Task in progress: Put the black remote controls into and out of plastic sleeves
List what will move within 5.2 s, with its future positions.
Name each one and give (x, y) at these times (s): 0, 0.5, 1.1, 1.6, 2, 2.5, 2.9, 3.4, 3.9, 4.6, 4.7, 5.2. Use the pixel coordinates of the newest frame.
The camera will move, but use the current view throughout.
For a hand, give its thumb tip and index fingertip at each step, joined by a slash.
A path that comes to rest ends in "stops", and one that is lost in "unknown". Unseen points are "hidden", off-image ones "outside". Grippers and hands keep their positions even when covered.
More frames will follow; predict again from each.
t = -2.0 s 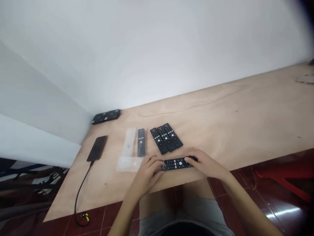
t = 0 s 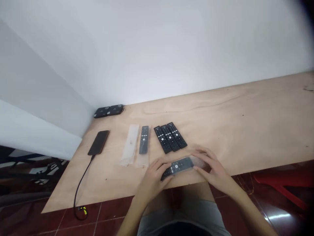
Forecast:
black remote control: (177, 167) (172, 170) (151, 140) (153, 137) stops
black remote control: (162, 140) (162, 140) (162, 140) (162, 139) (174, 162) (171, 166) (166, 168) (165, 170) (167, 169) (167, 170) (168, 171) (173, 164)
translucent plastic sleeve: (181, 166) (173, 170) (151, 142) (153, 140) stops
left hand: (172, 176)/(173, 166) (147, 157)/(150, 151) (148, 159)/(150, 151) (148, 157)/(151, 148) (156, 164)/(158, 157) (154, 174)/(156, 171) (155, 174)/(154, 168) (159, 171)/(157, 172) (158, 176)/(160, 164) (157, 178)/(158, 166) (159, 177)/(161, 165) (127, 165)/(131, 157)
right hand: (196, 166)/(191, 157) (187, 182)/(184, 179) (154, 160)/(151, 150) (161, 158)/(158, 151) (182, 175)/(181, 176) (187, 168)/(186, 167) (182, 166)/(177, 162) (179, 165)/(173, 161) (178, 173)/(173, 162) (180, 172)/(173, 163) (179, 173)/(173, 163) (182, 163)/(176, 163)

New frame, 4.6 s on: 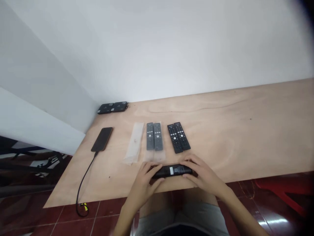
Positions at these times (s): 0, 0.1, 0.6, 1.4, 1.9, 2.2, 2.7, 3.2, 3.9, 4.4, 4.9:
black remote control: (172, 170) (172, 171) (177, 165) (188, 176) (191, 176) (190, 177) (185, 174) (178, 173) (173, 173) (174, 173) (190, 172)
translucent plastic sleeve: (134, 142) (134, 142) (135, 142) (149, 153) (147, 161) (146, 164) (141, 162) (140, 170) (160, 175) (174, 173) (190, 172)
left hand: (161, 178)/(163, 166) (163, 177)/(166, 165) (131, 164)/(136, 156) (160, 173)/(162, 174) (165, 177)/(167, 180) (166, 180)/(167, 184) (166, 180)/(167, 168) (171, 182)/(171, 164) (167, 181)/(169, 162) (175, 179)/(178, 164) (169, 164)/(173, 155)
right hand: (185, 174)/(179, 164) (185, 174)/(178, 164) (188, 164)/(182, 164) (195, 183)/(190, 173) (198, 185)/(192, 172) (196, 186)/(191, 175) (193, 183)/(186, 170) (185, 179)/(178, 166) (192, 169)/(184, 157) (192, 170)/(186, 165) (203, 181)/(196, 174)

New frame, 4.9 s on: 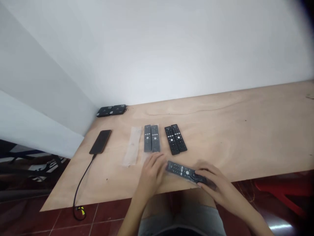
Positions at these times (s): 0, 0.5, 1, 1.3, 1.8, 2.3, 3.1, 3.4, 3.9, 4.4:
black remote control: (186, 173) (171, 159) (162, 138) stops
black remote control: (172, 140) (172, 140) (172, 140) (171, 139) (191, 163) (165, 170) (167, 169) stops
translucent plastic sleeve: (186, 174) (172, 160) (162, 139) stops
left hand: (165, 165)/(169, 157) (155, 159)/(157, 158) (156, 163)/(161, 154) (155, 165)/(162, 158) (161, 167)/(163, 160) (155, 177)/(154, 170) (155, 176)/(152, 174) (155, 176)/(151, 174) (154, 175)/(151, 172) (154, 174)/(154, 170)
right hand: (199, 182)/(193, 175) (177, 174)/(171, 166) (165, 154)/(161, 145) (173, 159)/(169, 151) (201, 173)/(197, 169) (182, 172)/(178, 169) (185, 169)/(183, 170) (184, 169)/(183, 170) (184, 171)/(182, 165) (184, 171)/(181, 164)

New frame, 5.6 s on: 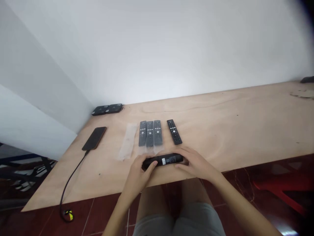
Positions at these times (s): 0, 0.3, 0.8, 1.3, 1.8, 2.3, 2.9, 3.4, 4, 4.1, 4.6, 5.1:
black remote control: (164, 161) (164, 162) (165, 162) (164, 164) (164, 164) (165, 165) (173, 158) (184, 163) (184, 166) (184, 167) (180, 165) (179, 165)
translucent plastic sleeve: (128, 141) (128, 141) (128, 141) (128, 141) (128, 141) (128, 141) (136, 147) (141, 152) (141, 156) (140, 156) (134, 159) (134, 166)
left hand: (155, 161)/(155, 157) (156, 168)/(156, 158) (147, 167)/(147, 158) (153, 170)/(155, 160) (156, 170)/(159, 159) (154, 169)/(157, 158) (133, 166)/(136, 165) (155, 166)/(155, 166) (159, 167)/(162, 165) (160, 169)/(162, 165) (157, 173)/(161, 157) (166, 173)/(166, 158)
right hand: (176, 165)/(171, 152) (177, 166)/(171, 156) (178, 164)/(171, 154) (176, 167)/(169, 156) (176, 168)/(169, 158) (176, 169)/(168, 159) (181, 155)/(175, 151) (189, 170)/(184, 160) (190, 175)/(184, 164) (190, 174)/(184, 165) (187, 173)/(182, 161) (187, 174)/(181, 161)

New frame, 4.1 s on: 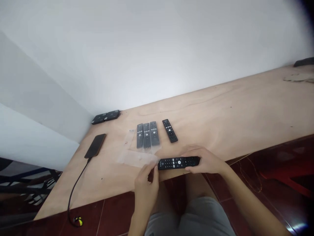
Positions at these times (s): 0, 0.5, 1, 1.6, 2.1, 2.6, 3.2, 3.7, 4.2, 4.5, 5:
black remote control: (179, 163) (177, 162) (176, 163) (169, 165) (163, 165) (164, 165) (172, 166) (189, 162) (169, 156) (169, 151) (161, 140)
translucent plastic sleeve: (138, 157) (133, 161) (133, 168) (130, 178) (152, 169) (164, 165) (176, 163) (190, 162) (171, 158) (170, 153) (162, 143)
left hand: (157, 167)/(160, 164) (155, 172)/(157, 156) (164, 171)/(163, 157) (162, 170)/(164, 155) (159, 170)/(160, 153) (168, 170)/(169, 153) (175, 170)/(179, 156) (158, 154)/(161, 153) (156, 154)/(157, 147) (156, 155)/(158, 152) (152, 152)/(152, 143)
right hand: (185, 169)/(179, 161) (184, 169)/(178, 158) (183, 170)/(177, 158) (174, 170)/(165, 158) (178, 157)/(172, 149) (174, 158)/(170, 146) (185, 157)/(181, 148) (198, 163)/(196, 157) (178, 157)/(179, 157) (177, 152)/(177, 153) (167, 150)/(166, 147)

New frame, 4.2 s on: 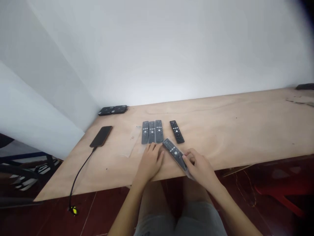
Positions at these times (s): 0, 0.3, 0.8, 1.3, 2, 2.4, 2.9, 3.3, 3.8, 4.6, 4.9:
black remote control: (177, 155) (177, 150) (170, 139) (168, 132) stops
black remote control: (177, 132) (177, 132) (177, 132) (177, 132) (176, 133) (191, 145) (192, 158) (181, 162) (172, 161) stops
translucent plastic sleeve: (178, 157) (178, 153) (170, 142) (168, 135) stops
left hand: (162, 152)/(164, 145) (162, 152)/(164, 151) (159, 149)/(160, 141) (160, 150)/(159, 140) (163, 152)/(164, 144) (159, 151)/(162, 146) (156, 156)/(160, 152) (156, 169)/(161, 159) (164, 160)/(164, 157) (164, 167)/(167, 156) (154, 166)/(155, 156)
right hand: (184, 157)/(185, 158) (184, 153)/(183, 154) (174, 149)/(173, 147) (172, 152)/(167, 149) (176, 147)/(174, 141) (196, 152)/(193, 148) (202, 164)/(196, 159) (192, 166)/(186, 162) (178, 166)/(173, 154) (180, 166)/(175, 155) (180, 166)/(175, 155)

